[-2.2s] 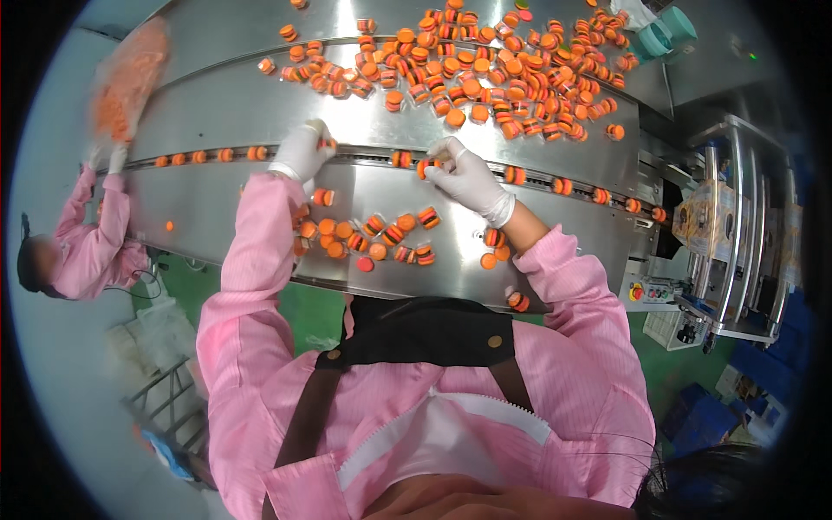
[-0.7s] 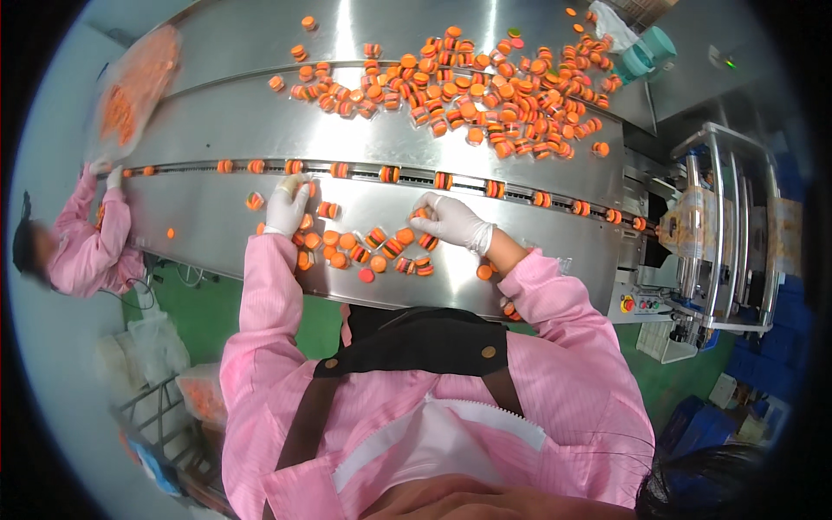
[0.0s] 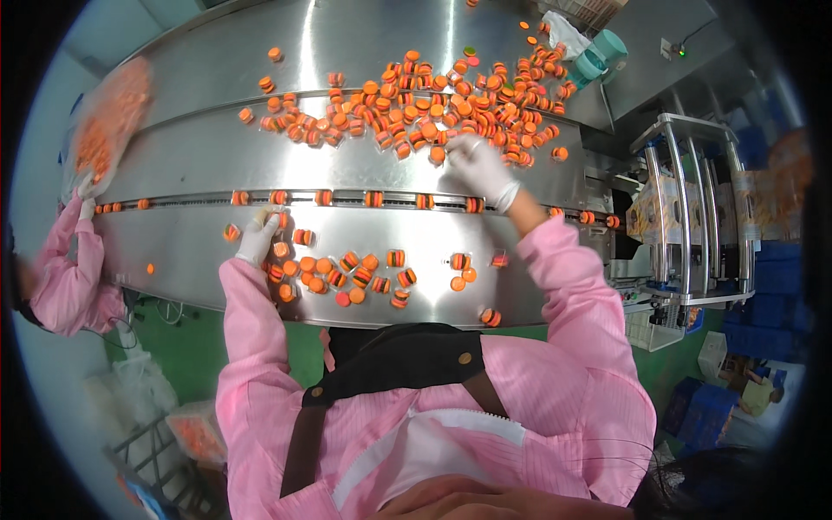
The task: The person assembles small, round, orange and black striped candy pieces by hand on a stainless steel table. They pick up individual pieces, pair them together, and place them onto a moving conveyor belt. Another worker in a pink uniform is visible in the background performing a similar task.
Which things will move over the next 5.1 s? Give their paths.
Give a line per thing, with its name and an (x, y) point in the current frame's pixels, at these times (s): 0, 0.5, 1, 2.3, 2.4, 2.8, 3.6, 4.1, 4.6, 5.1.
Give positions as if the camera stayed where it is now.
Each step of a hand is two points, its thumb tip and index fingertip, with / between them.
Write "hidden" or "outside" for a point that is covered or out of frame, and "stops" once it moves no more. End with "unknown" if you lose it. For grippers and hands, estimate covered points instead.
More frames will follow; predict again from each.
orange striped burger candy: hidden hidden hidden hidden (433, 143) (421, 190) hidden hidden hidden hidden
orange striped burger candy: hidden hidden hidden hidden hidden (353, 156) (405, 202) (405, 202) hidden hidden
orange striped burger candy: hidden hidden hidden hidden hidden hidden (467, 163) (456, 154) (480, 192) (525, 250)
left hand: (277, 217)/(282, 211) (274, 221)/(280, 216) (278, 220)/(282, 217) (379, 170)/(388, 157) (375, 178)/(386, 165) (361, 166)/(366, 155) (410, 164)/(402, 141) (393, 156)/(392, 152) (404, 174)/(404, 159) (416, 169)/(418, 152)
right hand: (453, 155)/(452, 148) (517, 86)/(513, 83) (516, 91)/(516, 85) (446, 159)/(434, 157) (440, 163)/(435, 158) (419, 192)/(425, 186) (463, 175)/(476, 161) (463, 173)/(468, 160) (481, 190)/(485, 186) (529, 247)/(530, 244)

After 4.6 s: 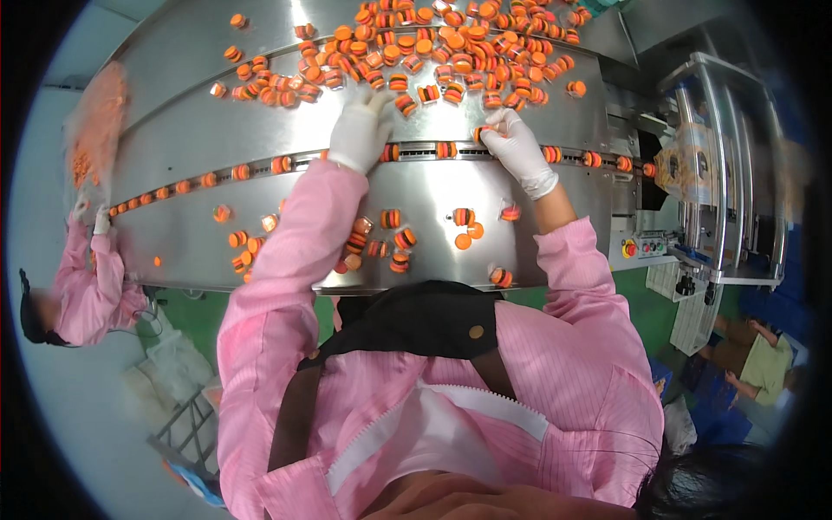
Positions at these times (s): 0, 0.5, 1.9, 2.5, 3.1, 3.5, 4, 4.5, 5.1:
orange striped burger candy: (482, 134) (539, 198) (400, 222) (391, 238) (368, 226) (374, 227) (378, 226) (380, 228) (388, 223)
green candy disc: hidden hidden hidden hidden (417, 220) (424, 226) (423, 206) (419, 215) (389, 224)
left hand: (392, 122)/(389, 105) (404, 115)/(405, 96) (366, 209)/(410, 204) (365, 220)/(399, 218) (339, 205)/(375, 218) (347, 206)/(380, 220) (355, 204)/(385, 219) (361, 207)/(387, 220) (364, 213)/(403, 220)
right hand: (482, 132)/(487, 128) (544, 195)/(545, 192) (393, 242)/(387, 223) (383, 260)/(373, 234) (419, 208)/(408, 199) (423, 212)/(411, 200) (424, 214)/(414, 202) (424, 217)/(416, 215) (395, 238)/(387, 220)

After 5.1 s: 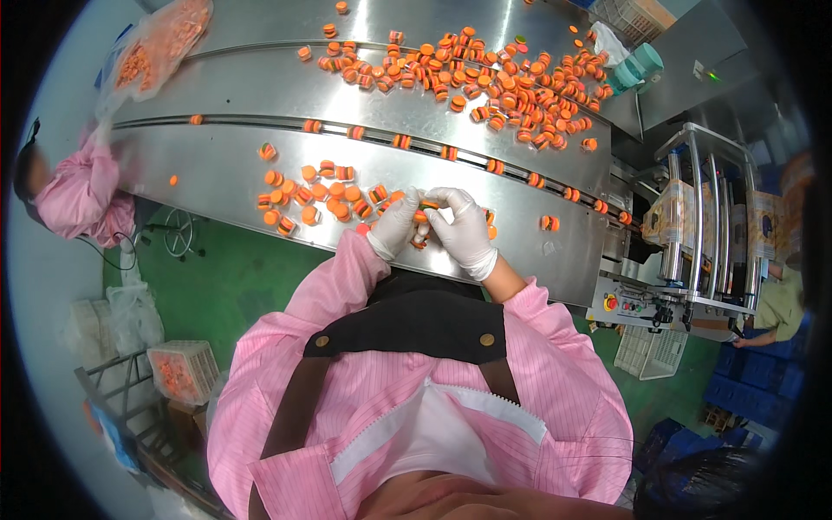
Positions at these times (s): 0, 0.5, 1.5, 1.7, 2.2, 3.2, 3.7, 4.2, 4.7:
orange striped burger candy: (424, 204) (428, 209) (411, 153) (460, 161) hidden hidden hidden hidden hidden
orange striped burger candy: hidden hidden (362, 100) (385, 129) (408, 151) hidden hidden hidden hidden
orange striped burger candy: hidden hidden hidden hidden hidden (372, 136) (447, 154) hidden hidden
orange striped burger candy: hidden (458, 102) (458, 102) (458, 102) (458, 102) (455, 107) (389, 142) (444, 156) (444, 156)
orange striped burger candy: hidden hidden hidden hidden hidden hidden (350, 70) (369, 133) (392, 142)
orange striped burger candy: hidden hidden hidden hidden hidden hidden hidden (441, 96) (410, 121)
left hand: (411, 186)/(438, 206) (426, 189)/(436, 215) (362, 103)/(361, 98) (380, 131)/(382, 126) (385, 102)/(390, 85) (368, 143)/(364, 141) (357, 86)/(346, 72) (380, 138)/(360, 134) (381, 80)/(367, 73)
right hand: (432, 213)/(431, 195) (433, 220)/(427, 200) (421, 144)/(428, 144) (477, 118)/(487, 111) (468, 129)/(472, 120) (451, 114)/(461, 104) (387, 144)/(394, 142) (429, 102)/(452, 90) (406, 126)/(415, 120)

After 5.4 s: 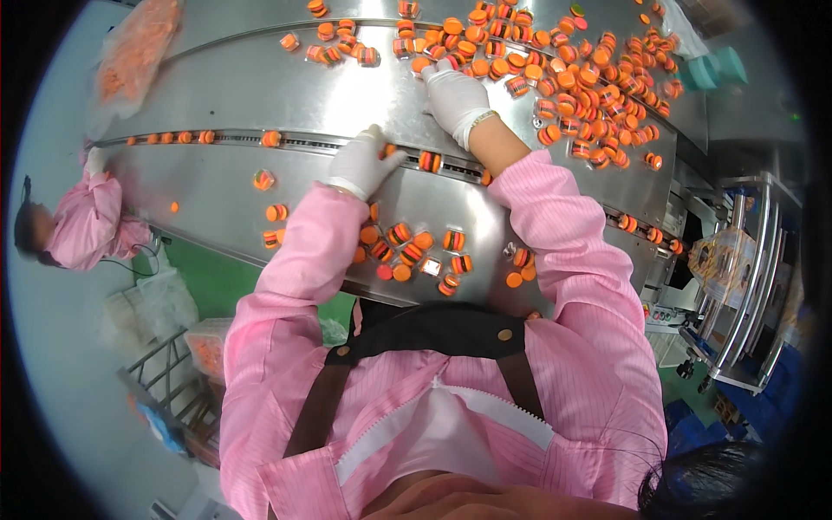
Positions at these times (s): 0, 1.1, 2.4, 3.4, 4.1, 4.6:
orange striped burger candy: (389, 151) (490, 176) hidden hidden hidden hidden
orange striped burger candy: (368, 56) (328, 116) hidden hidden hidden hidden
orange striped burger candy: hidden hidden (301, 166) (293, 127) (399, 151) (399, 151)
orange striped burger candy: hidden hidden hidden (393, 258) (420, 237) (400, 237)
left hand: (404, 155)/(375, 152) (333, 120)/(342, 107) (311, 166)/(314, 160) (287, 120)/(291, 115) (385, 150)/(380, 140) (397, 199)/(404, 185)
right hand: (426, 104)/(430, 79) (473, 98)/(456, 80) (430, 65)/(422, 62) (412, 212)/(414, 203) (421, 198)/(425, 194) (532, 128)/(542, 114)

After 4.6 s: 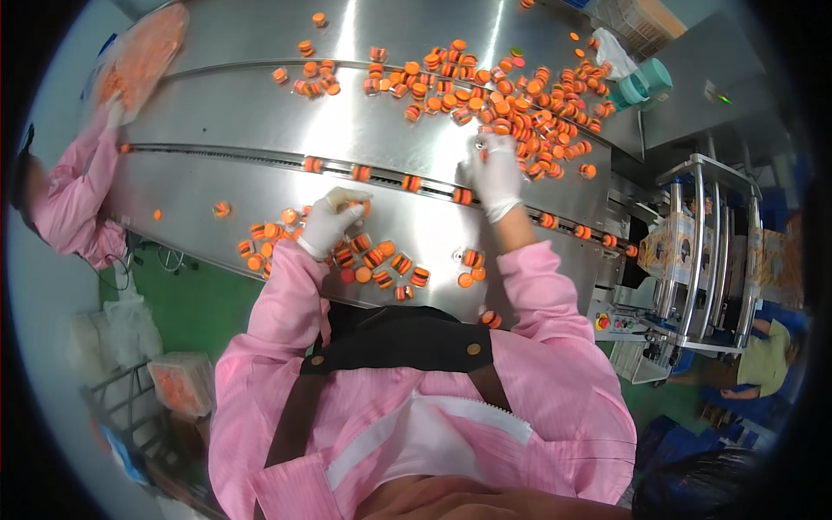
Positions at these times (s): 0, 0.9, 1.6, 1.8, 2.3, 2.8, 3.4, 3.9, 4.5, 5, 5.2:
orange striped burger candy: (363, 207) (355, 142) (355, 142) (355, 142) (355, 142) hidden hidden hidden hidden hidden hidden
orange striped burger candy: (482, 147) (365, 150) (400, 152) (400, 152) hidden hidden hidden hidden hidden hidden hidden
orange striped burger candy: hidden (313, 88) (275, 162) (292, 167) (292, 167) (292, 167) hidden hidden hidden hidden hidden
orange striped burger candy: (412, 113) (412, 113) (399, 121) (371, 149) (382, 178) (382, 178) hidden hidden hidden hidden hidden
orange striped burger candy: hidden hidden (298, 89) (298, 89) (308, 87) (289, 161) (322, 167) (322, 167) hidden hidden hidden
orange striped burger candy: hidden hidden hidden (428, 107) (420, 115) (412, 123) (401, 188) (422, 193) hidden hidden hidden
orange striped burger candy: hidden hidden hidden hidden hidden (329, 80) (331, 78) (289, 94) (330, 121) stops
orange striped burger candy: hidden hidden hidden hidden hidden hidden hidden (415, 98) (407, 185) hidden hidden
orange striped burger candy: hidden hidden hidden hidden hidden hidden hidden (326, 69) (326, 69) (327, 82) (293, 104)
left hand: (360, 208)/(366, 197) (314, 94)/(311, 78) (272, 164)/(270, 157) (288, 156)/(286, 145) (317, 94)/(305, 84) (287, 155)/(288, 153) (327, 106)/(339, 84) (275, 112)/(282, 104) (303, 103)/(294, 91) (330, 86)/(328, 74) (293, 114)/(292, 103)
right hand: (474, 148)/(482, 136) (367, 175)/(374, 172) (406, 124)/(406, 118) (375, 155)/(379, 151) (406, 127)/(421, 118) (405, 124)/(410, 121) (405, 170)/(416, 164) (411, 102)/(417, 94) (404, 187)/(412, 183) (388, 94)/(401, 84) (386, 97)/(395, 88)

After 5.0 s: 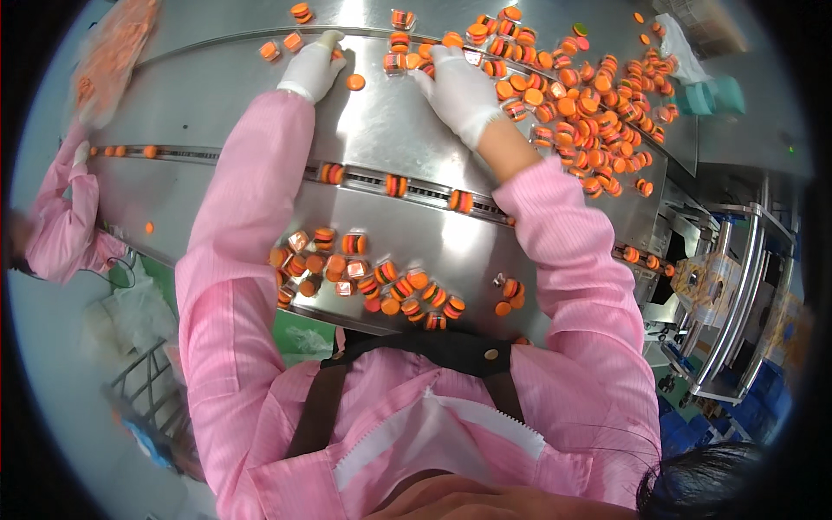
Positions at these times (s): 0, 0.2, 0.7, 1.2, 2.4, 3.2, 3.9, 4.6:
orange striped burger candy: (335, 55) (291, 90) (311, 168) (349, 176) hidden hidden hidden hidden
orange striped burger candy: (428, 70) (416, 63) (396, 184) (474, 205) hidden hidden hidden hidden
orange striped burger candy: hidden hidden hidden hidden hidden (222, 251) (274, 145) (371, 181)
orange striped burger candy: hidden hidden hidden hidden (517, 111) (495, 135) (453, 197) (495, 210)
left hand: (339, 58)/(336, 42) (292, 99)/(291, 85) (308, 156)/(311, 138) (404, 89)/(406, 71) (398, 55)/(414, 43) (216, 244)/(219, 229) (277, 140)/(278, 135) (279, 63)/(261, 52)
right hand: (419, 75)/(436, 60) (415, 74)/(427, 63) (397, 192)/(395, 183) (443, 94)/(441, 72) (467, 163)/(477, 152) (488, 137)/(483, 127) (443, 201)/(461, 186) (496, 207)/(514, 190)

